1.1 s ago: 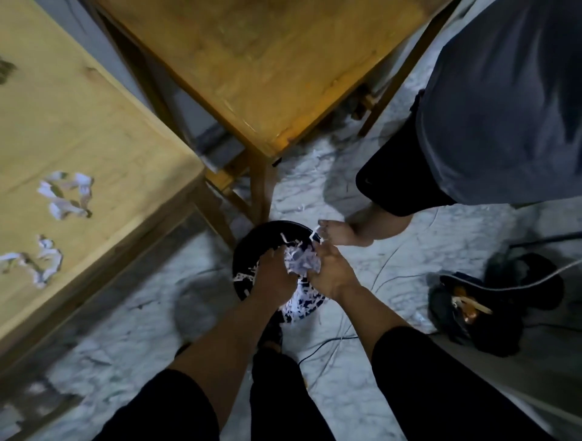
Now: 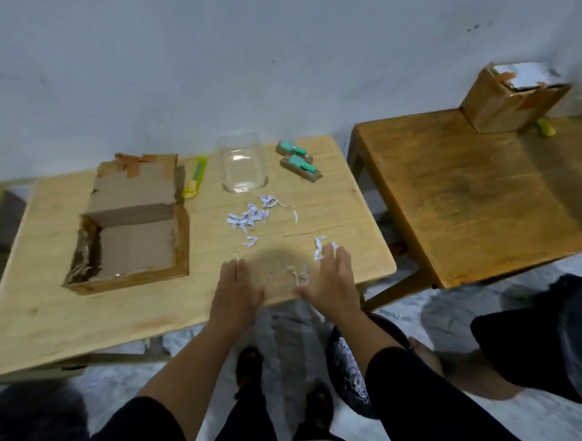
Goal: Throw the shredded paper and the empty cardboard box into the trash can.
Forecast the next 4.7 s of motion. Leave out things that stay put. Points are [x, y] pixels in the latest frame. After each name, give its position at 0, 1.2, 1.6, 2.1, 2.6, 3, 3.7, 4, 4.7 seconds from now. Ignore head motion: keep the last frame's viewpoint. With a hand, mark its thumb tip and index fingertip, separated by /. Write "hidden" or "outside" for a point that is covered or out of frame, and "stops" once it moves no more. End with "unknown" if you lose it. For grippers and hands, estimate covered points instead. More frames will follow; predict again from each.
small bunch of white shredded paper: [252, 216] [269, 235] [314, 251] [385, 309] [371, 372] stops
open empty cardboard box: [132, 232] [132, 232] [132, 232] [132, 232] [132, 232] [132, 232] [132, 232] [156, 225] [245, 165]
left hand: [259, 286]/[241, 280] [236, 234]/[239, 221] [272, 262]/[272, 245] [331, 283]/[327, 265] [341, 289]/[334, 269] [319, 266]/[308, 249] [90, 255]/[72, 230] [87, 267]/[76, 244] [144, 216]/[137, 182]
right hand: [292, 288]/[330, 248] [259, 229]/[261, 231] [308, 247]/[305, 242] [395, 308]/[396, 304] [416, 321]/[429, 304] [380, 263]/[387, 240] [145, 251]/[172, 219] [123, 284]/[161, 230] [201, 240]/[246, 192]

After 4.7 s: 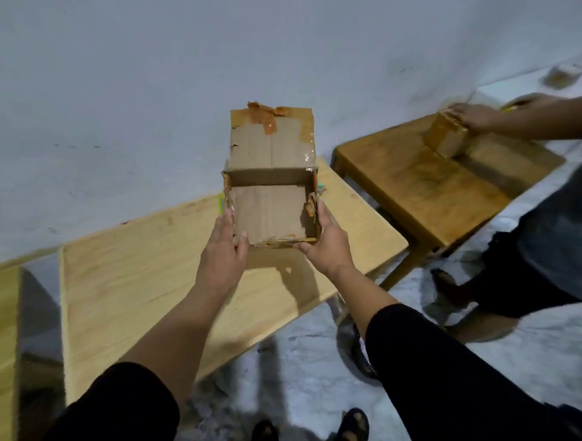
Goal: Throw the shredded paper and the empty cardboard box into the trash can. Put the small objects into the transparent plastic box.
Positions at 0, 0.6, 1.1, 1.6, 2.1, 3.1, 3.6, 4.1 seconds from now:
open empty cardboard box: [271, 189] [461, 291] [409, 330] [384, 348] [384, 348] [384, 348] hidden hidden
small teal item on cardboard backing: [311, 185] [311, 185] [311, 185] [311, 185] [311, 185] [311, 185] [296, 179] [297, 178]
left hand: [245, 233]/[228, 208] [458, 297]/[455, 270] [453, 316]/[441, 299] [457, 251]/[444, 254] [404, 144]/[391, 138] [276, 185]/[252, 188] [274, 188]/[252, 181] [273, 187]/[252, 178]
right hand: [294, 242]/[322, 197] [491, 340]/[545, 326] [480, 348]/[503, 328] [496, 260]/[498, 254] [442, 144]/[446, 128] [325, 188]/[321, 170] [304, 183]/[305, 164] [302, 181]/[306, 165]

